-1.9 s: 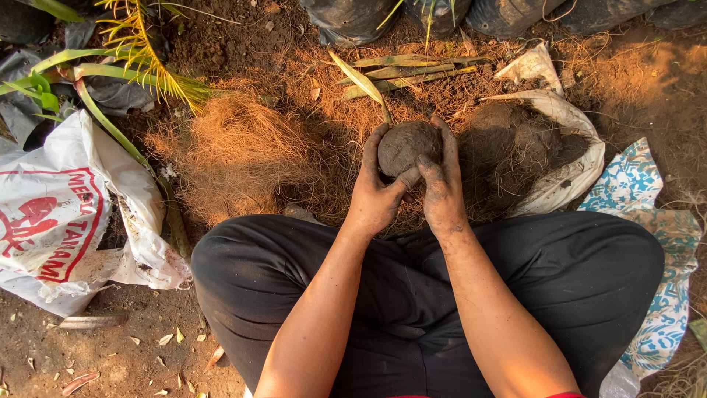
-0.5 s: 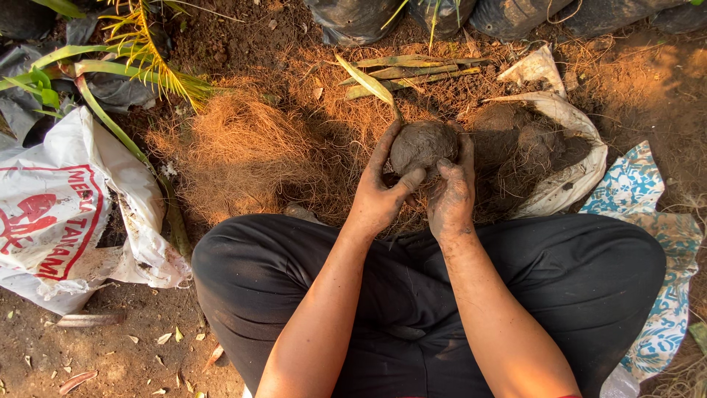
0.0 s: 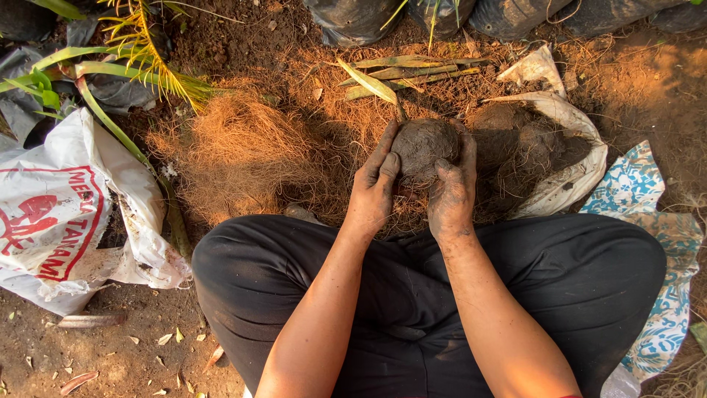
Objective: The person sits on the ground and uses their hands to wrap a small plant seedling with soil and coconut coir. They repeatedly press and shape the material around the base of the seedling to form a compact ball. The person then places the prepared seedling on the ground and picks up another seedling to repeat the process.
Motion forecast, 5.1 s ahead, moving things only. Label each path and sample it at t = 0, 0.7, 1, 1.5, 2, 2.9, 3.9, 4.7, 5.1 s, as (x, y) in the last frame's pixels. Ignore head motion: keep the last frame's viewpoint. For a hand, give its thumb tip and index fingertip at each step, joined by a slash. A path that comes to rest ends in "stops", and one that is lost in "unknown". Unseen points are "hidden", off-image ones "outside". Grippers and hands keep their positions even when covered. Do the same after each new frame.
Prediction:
soil ball with seedling: (424, 150) (403, 158) (406, 165) (402, 170) (404, 174) (404, 178) (411, 177) (410, 170) (416, 171)
left hand: (396, 153)/(394, 124) (399, 158)/(383, 131) (385, 149)/(391, 135) (374, 149)/(383, 146) (374, 156)/(378, 149) (365, 153)/(387, 149) (383, 150)/(393, 150) (392, 155)/(389, 138) (408, 160)/(395, 139)
right hand: (440, 167)/(452, 121) (407, 175)/(423, 140) (423, 162)/(425, 142) (420, 171)/(424, 145) (402, 175)/(419, 145) (402, 185)/(414, 149) (434, 150)/(430, 142) (444, 151)/(430, 140) (459, 148)/(434, 140)

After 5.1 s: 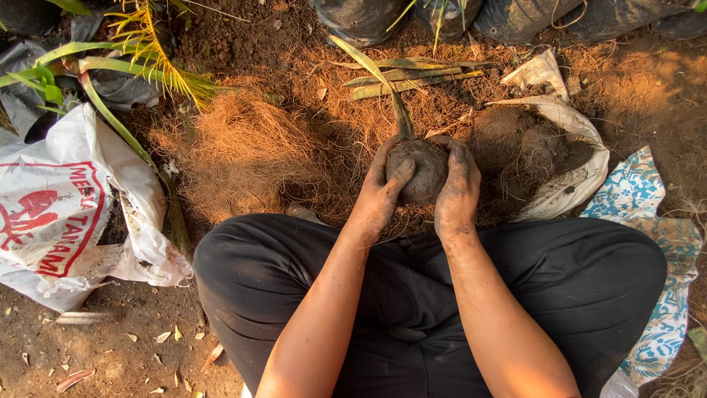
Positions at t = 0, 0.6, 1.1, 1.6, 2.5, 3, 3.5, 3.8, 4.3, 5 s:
soil ball with seedling: (418, 171) (406, 170) (401, 177) (402, 173) (407, 174) (407, 173) (410, 169) (409, 170) (410, 163) (404, 157)
left hand: (410, 161)/(397, 139) (379, 149)/(385, 139) (376, 150)/(385, 152) (373, 147)/(387, 144) (378, 151)/(388, 145) (401, 164)/(387, 143) (390, 149)/(391, 139) (383, 148)/(387, 142) (432, 176)/(399, 129) (391, 148)/(380, 130)
right hand: (461, 149)/(436, 141) (421, 158)/(418, 142) (424, 156)/(416, 145) (409, 166)/(414, 140) (415, 161)/(418, 142) (427, 158)/(423, 143) (416, 161)/(424, 138) (408, 163)/(420, 137) (447, 150)/(434, 139) (405, 169)/(427, 128)

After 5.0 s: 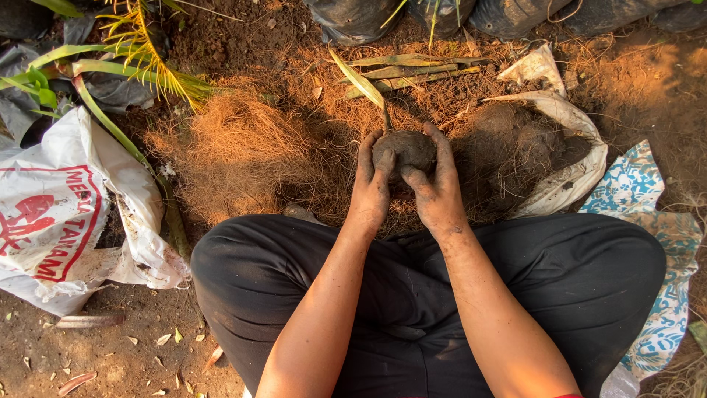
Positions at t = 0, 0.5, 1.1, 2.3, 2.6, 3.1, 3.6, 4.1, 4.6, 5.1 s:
soil ball with seedling: (403, 156) (402, 157) (402, 159) (422, 152) (413, 154) (412, 155) (405, 156) (403, 160) stops
left hand: (390, 147)/(378, 130) (388, 148)/(379, 130) (388, 149)/(378, 134) (399, 159)/(393, 121) (383, 143)/(380, 120) (383, 157)/(384, 128) (381, 148)/(377, 126) (377, 158)/(378, 134) (385, 150)/(382, 139) (386, 149)/(385, 133)
right hand: (404, 168)/(426, 127) (396, 175)/(426, 127) (390, 184)/(423, 131) (409, 172)/(445, 126) (396, 174)/(435, 125) (399, 174)/(435, 128) (389, 179)/(423, 130) (400, 175)/(420, 135) (397, 187)/(413, 139) (394, 180)/(415, 135)

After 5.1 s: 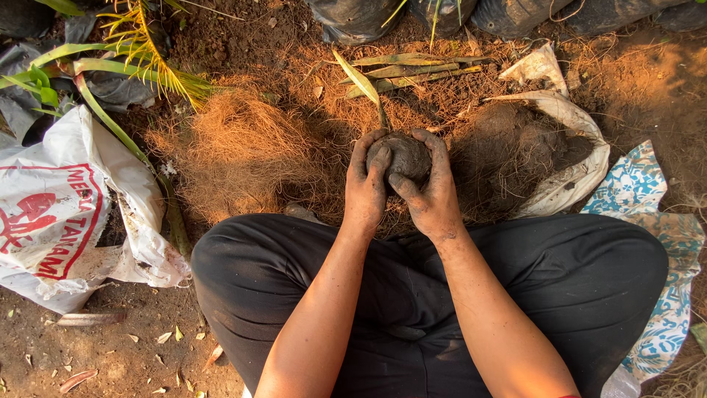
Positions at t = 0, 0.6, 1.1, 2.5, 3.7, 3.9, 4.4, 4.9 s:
soil ball with seedling: (399, 161) (400, 164) (401, 165) (404, 169) (406, 175) stops
left hand: (385, 148)/(385, 133) (390, 152)/(388, 137) (394, 153)/(388, 134) (392, 160)/(393, 135) (398, 159)/(404, 145) (401, 158)/(404, 143) (386, 155)/(384, 135) (396, 156)/(393, 137)
right hand: (394, 180)/(415, 135) (397, 178)/(414, 140) (398, 177)/(413, 139) (400, 180)/(411, 141) (404, 180)/(409, 146) (405, 173)/(412, 147) (384, 187)/(402, 149) (398, 182)/(409, 149)

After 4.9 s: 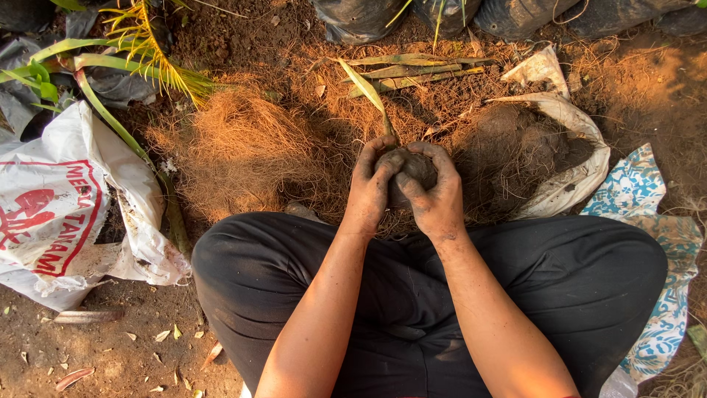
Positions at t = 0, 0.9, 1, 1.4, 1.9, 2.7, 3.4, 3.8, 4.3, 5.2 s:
left hand: (397, 156)/(394, 137) (385, 152)/(373, 137) (388, 154)/(375, 142) (403, 156)/(395, 148) (393, 151)/(391, 143) (384, 149)/(389, 139) (373, 151)/(385, 141) (375, 155)/(375, 140) (376, 158)/(374, 141) (383, 165)/(377, 143)
right hand: (399, 182)/(410, 148) (408, 173)/(416, 145) (417, 169)/(417, 146) (445, 161)/(434, 145) (433, 154)/(427, 140) (413, 164)/(418, 141) (415, 177)/(416, 136) (412, 179)/(416, 137) (417, 170)/(422, 136) (416, 165)/(421, 138)

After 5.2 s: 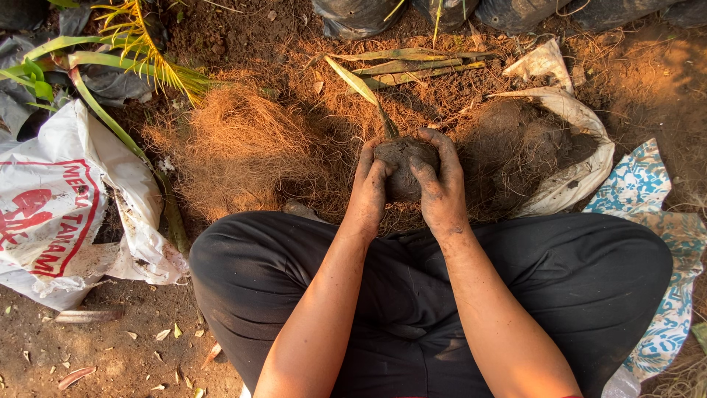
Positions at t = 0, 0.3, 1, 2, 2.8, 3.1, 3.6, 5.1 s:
left hand: (381, 162)/(375, 140) (383, 164)/(373, 142) (386, 165)/(375, 143) (387, 169)/(377, 139) (384, 155)/(375, 137) (374, 154)/(367, 137) (383, 155)/(386, 140) (421, 166)/(400, 136)
right hand: (414, 163)/(420, 135) (412, 162)/(420, 135) (414, 160)/(420, 136) (417, 170)/(417, 136) (403, 185)/(411, 140) (389, 182)/(410, 134) (392, 181)/(407, 145) (454, 147)/(436, 139)

